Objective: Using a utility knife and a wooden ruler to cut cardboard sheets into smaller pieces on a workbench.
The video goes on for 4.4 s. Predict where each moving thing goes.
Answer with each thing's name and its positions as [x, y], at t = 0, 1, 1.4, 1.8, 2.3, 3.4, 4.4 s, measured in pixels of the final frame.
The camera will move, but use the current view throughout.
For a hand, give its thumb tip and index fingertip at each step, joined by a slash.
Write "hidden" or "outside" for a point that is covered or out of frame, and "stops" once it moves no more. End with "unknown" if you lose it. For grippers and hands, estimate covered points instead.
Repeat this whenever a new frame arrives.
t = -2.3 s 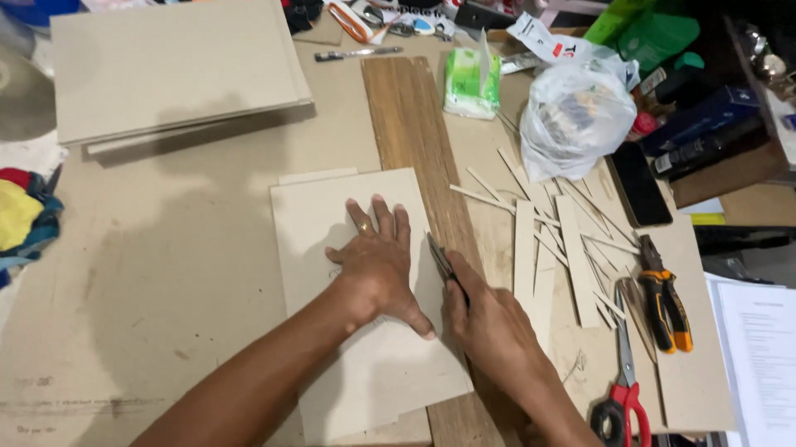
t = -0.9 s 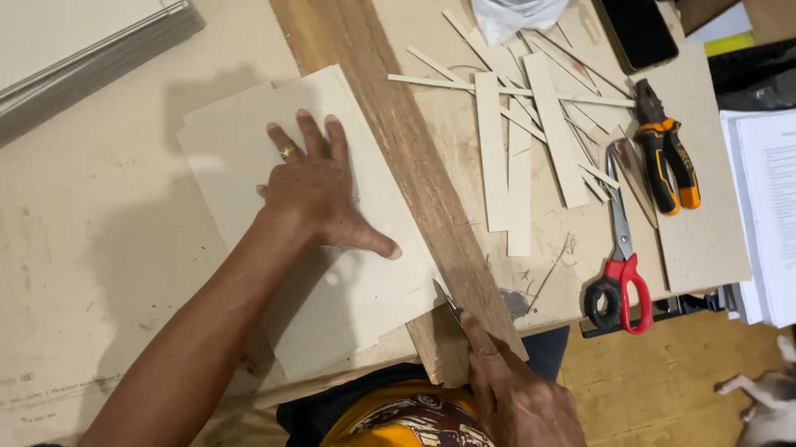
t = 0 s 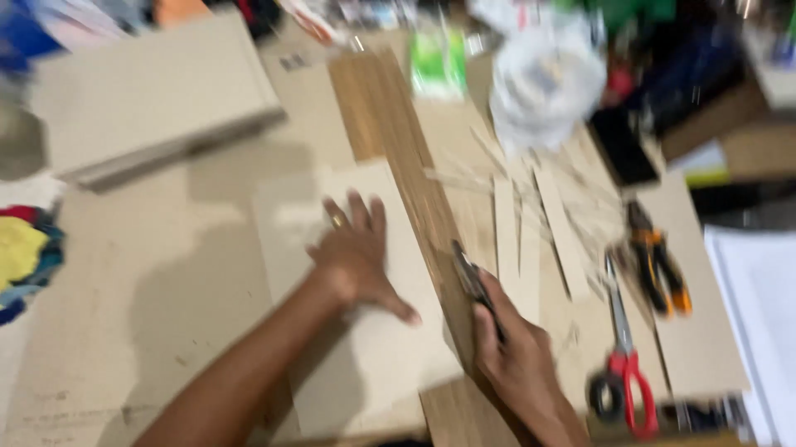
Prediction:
utility knife: [471, 278] [389, 180] [420, 257] [453, 335] [463, 378] [448, 261] [395, 186]
right hand: [478, 317]/[482, 275] [396, 197]/[394, 172] [429, 282]/[429, 244] [463, 379]/[464, 326] [478, 446]/[477, 384] [456, 294]/[456, 249] [402, 208]/[402, 182]

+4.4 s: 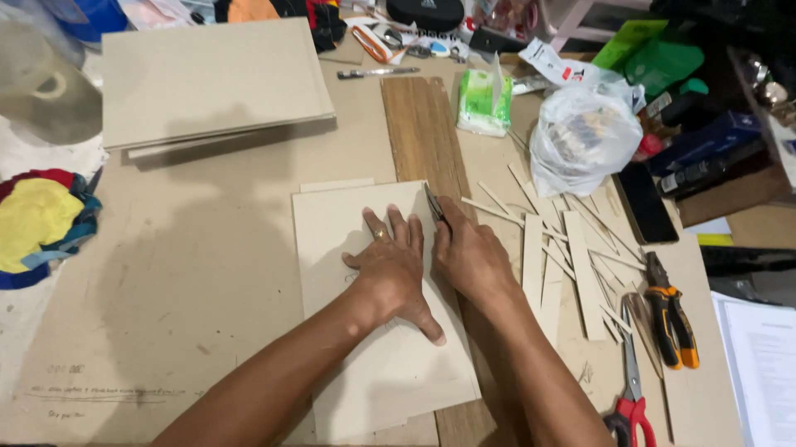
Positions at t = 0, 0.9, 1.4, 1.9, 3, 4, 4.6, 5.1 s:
utility knife: [435, 206] [482, 424] [507, 361] [439, 209] [472, 359] [482, 311] [438, 207] [440, 220]
right hand: [441, 228]/[440, 202] outside/[496, 426] [510, 405]/[517, 358] [445, 230]/[444, 203] [478, 401]/[482, 352] [488, 346]/[493, 303] [442, 227]/[442, 201] [447, 239]/[442, 214]

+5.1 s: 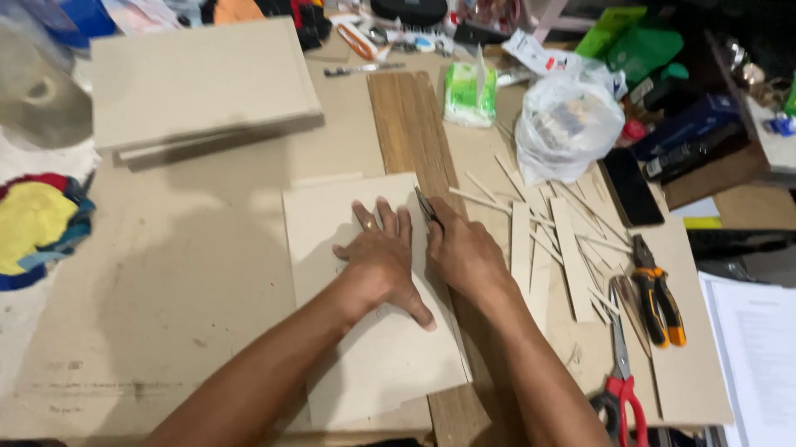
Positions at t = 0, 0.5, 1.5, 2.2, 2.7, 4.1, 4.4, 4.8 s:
utility knife: [427, 207] [466, 362] [496, 331] [430, 199] [421, 193] [494, 426] [473, 294] [456, 237]
thin cardboard strip: [443, 273] [443, 273] [452, 255] [466, 262] [466, 262] [466, 262] [461, 242] [526, 181]
right hand: [433, 225]/[429, 201] [475, 406]/[478, 360] [490, 364]/[498, 319] [436, 225]/[436, 196] [428, 213]/[427, 188] outside/[510, 419] [486, 327]/[482, 289] [459, 262]/[463, 229]

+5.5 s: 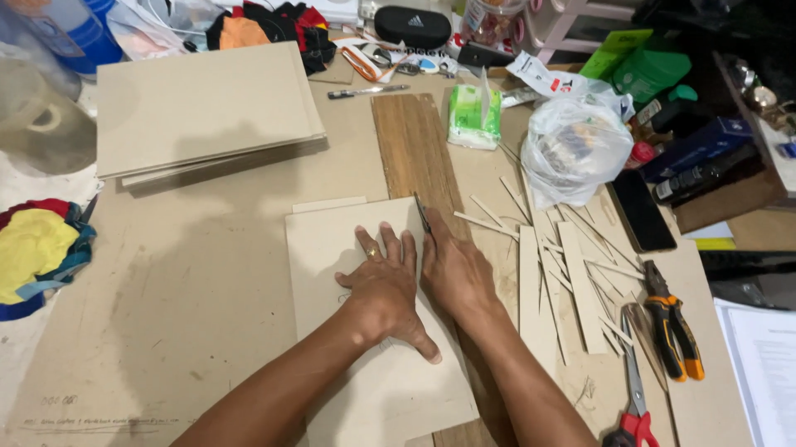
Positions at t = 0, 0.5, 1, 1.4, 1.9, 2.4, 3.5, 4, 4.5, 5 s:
utility knife: [424, 219] [446, 291] [484, 446] [533, 439] [512, 350] [489, 301] [469, 228] [430, 225] [424, 219] [458, 334]
right hand: [427, 237]/[426, 212] [456, 322]/[452, 290] outside outside/[539, 428] [515, 382]/[523, 336] [491, 334]/[497, 292] [467, 255]/[474, 216] [435, 250]/[439, 216] [429, 240]/[430, 212] [466, 380]/[468, 335]

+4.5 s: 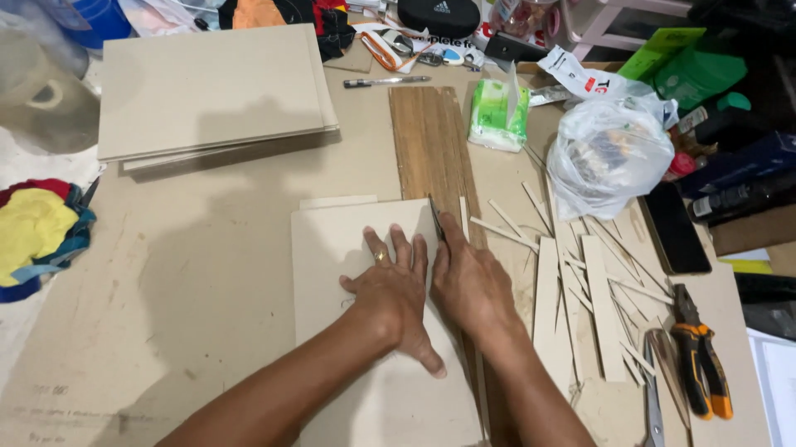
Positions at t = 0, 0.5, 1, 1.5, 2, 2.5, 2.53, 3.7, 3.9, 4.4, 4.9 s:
utility knife: [438, 222] [467, 349] outside [526, 399] [442, 227] [436, 221] [436, 221] outside [507, 358] [440, 228] [442, 239]
right hand: [442, 246]/[445, 215] [472, 399]/[477, 349] outside outside/[538, 394] [448, 255]/[453, 218] [442, 244]/[441, 215] [442, 243]/[441, 216] outside [510, 402]/[518, 348] [448, 253]/[447, 221] [443, 261]/[442, 231]

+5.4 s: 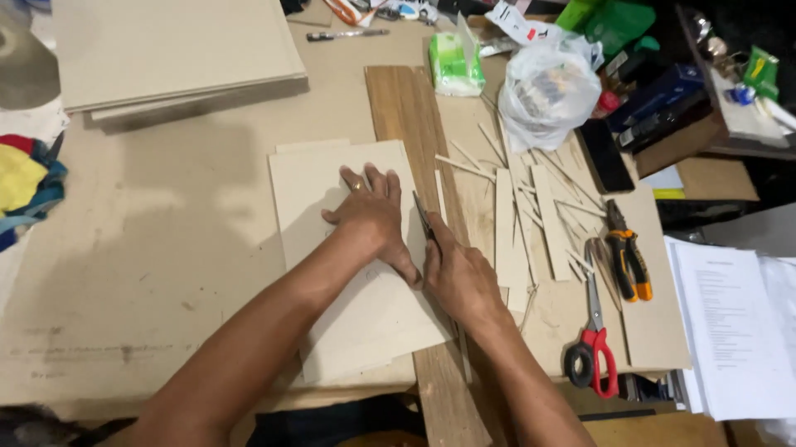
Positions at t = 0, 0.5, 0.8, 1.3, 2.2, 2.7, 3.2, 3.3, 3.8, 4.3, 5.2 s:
utility knife: [424, 220] [475, 387] [479, 379] [447, 280] [493, 393] [449, 278] [441, 228] [428, 199] [409, 163] [430, 240] [497, 319]
long wooden plank ruler: [435, 241] [438, 238] [435, 244] [435, 244] [436, 245] [431, 245] [431, 245] [431, 245] [431, 245] [437, 261] [445, 280]
thin cardboard strip: [451, 271] [451, 271] [451, 271] [451, 271] [451, 271] [453, 270] [547, 240] stops
right hand: [436, 247]/[433, 218] [476, 417]/[479, 367] [496, 412]/[492, 361] [459, 319]/[462, 277] [496, 411]/[494, 359] [460, 310]/[457, 274] [447, 257]/[446, 221] [432, 226]/[430, 193] [419, 183]/[414, 157] [438, 266]/[430, 235] [491, 334]/[491, 289]

